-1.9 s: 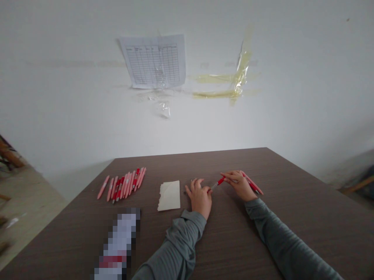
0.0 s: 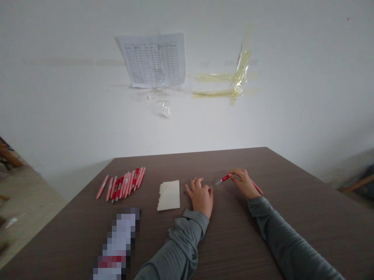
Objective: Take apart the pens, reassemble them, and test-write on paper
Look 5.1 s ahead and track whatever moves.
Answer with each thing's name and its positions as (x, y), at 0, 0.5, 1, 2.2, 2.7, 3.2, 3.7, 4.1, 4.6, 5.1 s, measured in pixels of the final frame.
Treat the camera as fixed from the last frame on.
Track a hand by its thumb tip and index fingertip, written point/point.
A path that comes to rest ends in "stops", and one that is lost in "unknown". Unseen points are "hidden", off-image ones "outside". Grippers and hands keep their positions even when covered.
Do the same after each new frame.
red pen barrel section with clear end: (222, 180) (224, 182) (223, 186) (216, 187) stops
left hand: (212, 192)/(211, 191) (212, 191)/(210, 190) (211, 192)/(209, 190) (179, 198)/(174, 189) (179, 198)/(174, 190) (180, 197)/(175, 189) (180, 197)/(175, 189) (181, 196)/(177, 188) (193, 194)/(192, 188) (208, 192)/(205, 190)
right hand: (229, 174)/(228, 176) (230, 175)/(228, 177) (227, 178)/(225, 182) (219, 182)/(214, 177) (215, 188)/(211, 182) (216, 184)/(211, 177) (223, 183)/(219, 177) stops

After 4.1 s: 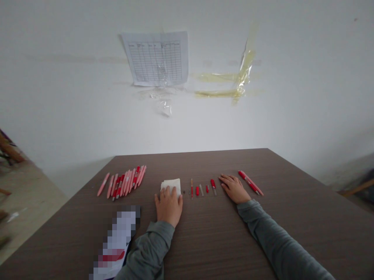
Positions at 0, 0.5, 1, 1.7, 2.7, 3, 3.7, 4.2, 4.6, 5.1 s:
small red pen plunger: (207, 189) (207, 189) (207, 189) (205, 190) (196, 187) (192, 188) (192, 187) (192, 187) (194, 189) (197, 189)
left hand: (179, 196)/(175, 188) (192, 194)/(191, 188) (207, 193)/(204, 190) (206, 193)/(203, 192) (195, 191)/(195, 192) (191, 192)/(190, 193) (190, 191)/(190, 192) (190, 191)/(190, 192) (192, 190)/(192, 190) (194, 191)/(195, 191)

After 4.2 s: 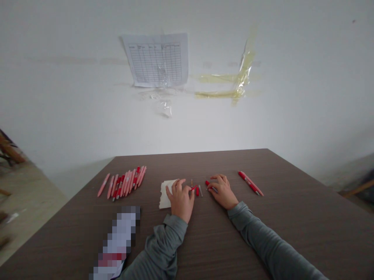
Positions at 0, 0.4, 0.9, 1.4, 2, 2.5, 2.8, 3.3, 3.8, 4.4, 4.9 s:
small red pen plunger: (193, 187) (195, 189) (198, 189) (199, 190) (200, 190) (201, 190) (201, 191) stops
left hand: (192, 191)/(192, 192) (193, 190)/(194, 190) (195, 191)/(196, 191) (197, 192)/(197, 192) (198, 192)/(198, 192) stops

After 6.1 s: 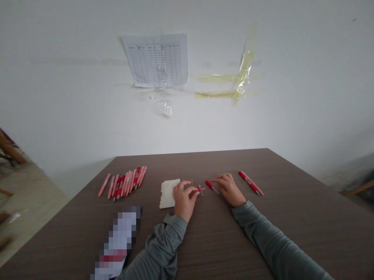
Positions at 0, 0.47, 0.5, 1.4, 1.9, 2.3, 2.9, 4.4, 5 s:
small red pen plunger: (200, 190) (200, 190) (200, 190) (200, 190) (200, 190) (200, 189) (200, 189) (204, 192) (208, 181)
right hand: (218, 183)/(211, 181) (220, 185)/(210, 186) (220, 185)/(210, 186) (214, 189)/(214, 189) (217, 189)/(213, 187) (218, 186)/(214, 187) (217, 184)/(214, 184) (213, 188)/(209, 187) (216, 184)/(213, 184)

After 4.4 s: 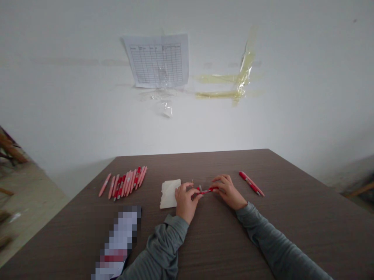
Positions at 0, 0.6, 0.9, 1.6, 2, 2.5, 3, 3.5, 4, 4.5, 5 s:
red pen barrel section with clear end: (210, 190) (213, 184) (215, 196) (214, 197) (216, 187) (220, 186) (219, 184) (221, 182) (218, 183) (216, 187) (215, 187)
small red pen plunger: (204, 192) (208, 181) (209, 193) (209, 194) (210, 187) hidden hidden hidden hidden hidden hidden
right hand: (214, 189)/(210, 188) (217, 184)/(213, 184) (216, 186)/(214, 188) (214, 198)/(214, 196) (217, 189)/(215, 188) (220, 182)/(219, 180) (220, 182)/(220, 181) (222, 180)/(221, 178) (219, 185)/(215, 182) (217, 188)/(212, 184) (219, 184)/(215, 180)

